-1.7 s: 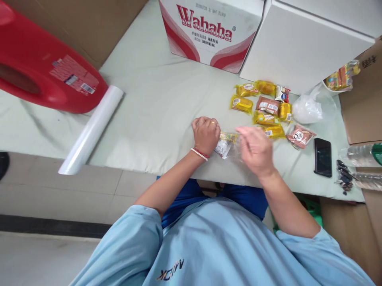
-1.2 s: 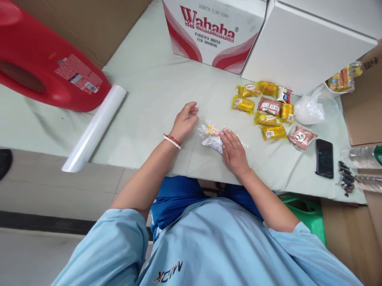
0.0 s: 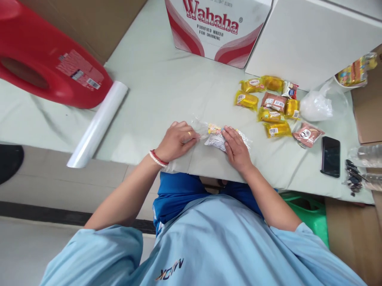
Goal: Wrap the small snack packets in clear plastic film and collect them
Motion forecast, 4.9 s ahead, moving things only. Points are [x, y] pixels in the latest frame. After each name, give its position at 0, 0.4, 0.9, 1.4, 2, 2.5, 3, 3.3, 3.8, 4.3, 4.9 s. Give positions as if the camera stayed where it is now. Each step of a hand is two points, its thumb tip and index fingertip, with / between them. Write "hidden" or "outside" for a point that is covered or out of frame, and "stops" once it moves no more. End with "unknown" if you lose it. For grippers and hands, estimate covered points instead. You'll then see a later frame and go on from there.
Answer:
left hand: [199, 139]/[200, 141] [193, 116]/[194, 134] [192, 133]/[185, 143] [192, 139]/[193, 120] [200, 119]/[194, 128] [203, 125]/[203, 128] [203, 124]/[200, 130] [196, 124]/[195, 126] [209, 124]/[200, 125] [222, 133]/[222, 142] [224, 142]/[225, 146]
right hand: [226, 144]/[219, 130] [226, 144]/[219, 130] [224, 145]/[216, 131] [224, 144]/[217, 132] [224, 144]/[216, 132] [224, 144]/[217, 131] [225, 144]/[215, 134] [225, 144]/[214, 131] [220, 142]/[208, 130] [220, 144]/[212, 134] [253, 134]/[254, 123]

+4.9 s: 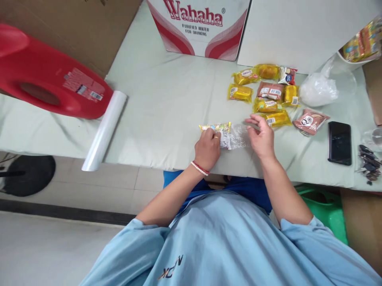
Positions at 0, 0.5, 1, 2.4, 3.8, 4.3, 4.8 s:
snack packets bundled in clear film: [221, 135] [221, 135] [219, 135] [236, 139] hidden [352, 76] [350, 74]
left hand: [219, 137]/[221, 141] [218, 137]/[221, 140] [219, 137]/[221, 139] [243, 159]/[249, 145] [188, 160]/[193, 155] unknown
right hand: [247, 126]/[248, 115] [242, 128]/[243, 130] [235, 127]/[238, 129] [248, 137]/[240, 136] unknown

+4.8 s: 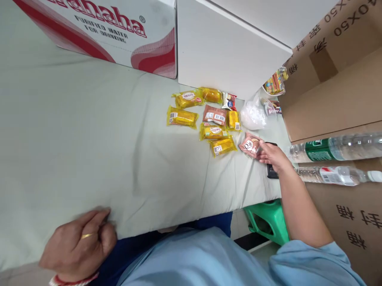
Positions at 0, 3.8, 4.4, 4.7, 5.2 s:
brown Q snack packet: [250, 145] hidden [271, 110] stops
left hand: [108, 224]/[111, 215] [92, 222]/[102, 217] [176, 158]/[169, 151] [167, 152]/[169, 153] [172, 157]/[176, 157]

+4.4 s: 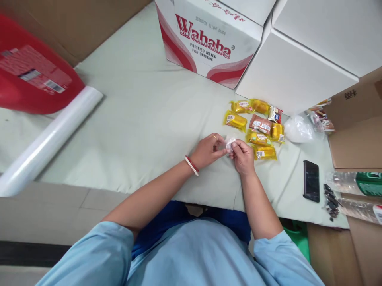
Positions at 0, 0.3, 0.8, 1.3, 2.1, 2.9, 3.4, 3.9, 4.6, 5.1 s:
clear plastic film sheet: [231, 145] [231, 145] [232, 144] [230, 145] [226, 143] [222, 143] [226, 144] [226, 157] [226, 160] [234, 154]
left hand: [228, 151]/[223, 144] [222, 144]/[222, 145] [226, 149]/[227, 150] [226, 143]/[222, 139] [230, 148]/[221, 148] [214, 126]/[205, 132] [216, 130]/[207, 127] [233, 148]/[224, 145] [225, 140]/[221, 143] [223, 147]/[207, 145]
right hand: [232, 144]/[231, 146] [235, 142]/[234, 145] [240, 139]/[238, 142] [241, 144]/[242, 144] [233, 147]/[234, 147] [233, 147]/[243, 137] [246, 141]/[245, 143] [241, 159]/[239, 159] [240, 158]/[239, 159] [261, 147]/[260, 147]

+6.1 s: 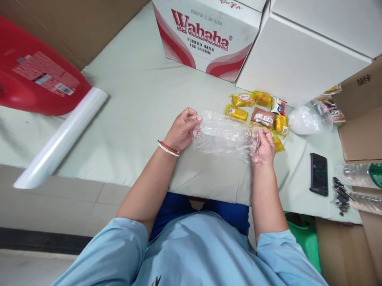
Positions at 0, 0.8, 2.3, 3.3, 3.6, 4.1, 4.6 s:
clear plastic film sheet: [224, 137] [217, 139] [225, 137] [217, 133] [216, 139] [218, 152] [219, 154]
left hand: [204, 118]/[193, 118] [225, 156]/[223, 150] [205, 123]/[203, 126] [182, 138]/[180, 122] [195, 152]/[205, 143] [186, 154]/[191, 137] [217, 190]/[215, 173]
right hand: [258, 129]/[260, 133] [253, 129]/[255, 135] [251, 134]/[251, 137] [256, 131]/[259, 132] [226, 149]/[234, 121] [242, 172]/[239, 170] [239, 178]/[236, 176]

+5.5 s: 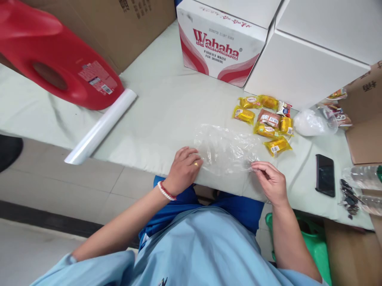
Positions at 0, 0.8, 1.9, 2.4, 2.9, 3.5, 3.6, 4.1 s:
clear plastic film sheet: [226, 151] [220, 155] [228, 158] [220, 156] [222, 153] stops
yellow snack packet: [266, 130] [266, 130] [266, 130] [266, 130] [266, 130] [266, 130] [264, 129] [243, 144]
left hand: [199, 163]/[204, 166] [225, 159]/[222, 159] [219, 158]/[220, 144] [210, 148]/[211, 139] [206, 145]/[206, 132] stops
right hand: [255, 169]/[251, 169] [250, 184]/[241, 186] [232, 148]/[227, 145] [221, 155]/[221, 143] [229, 187]/[222, 171] [272, 139]/[271, 128] [268, 135]/[267, 125] [247, 142]/[245, 147]

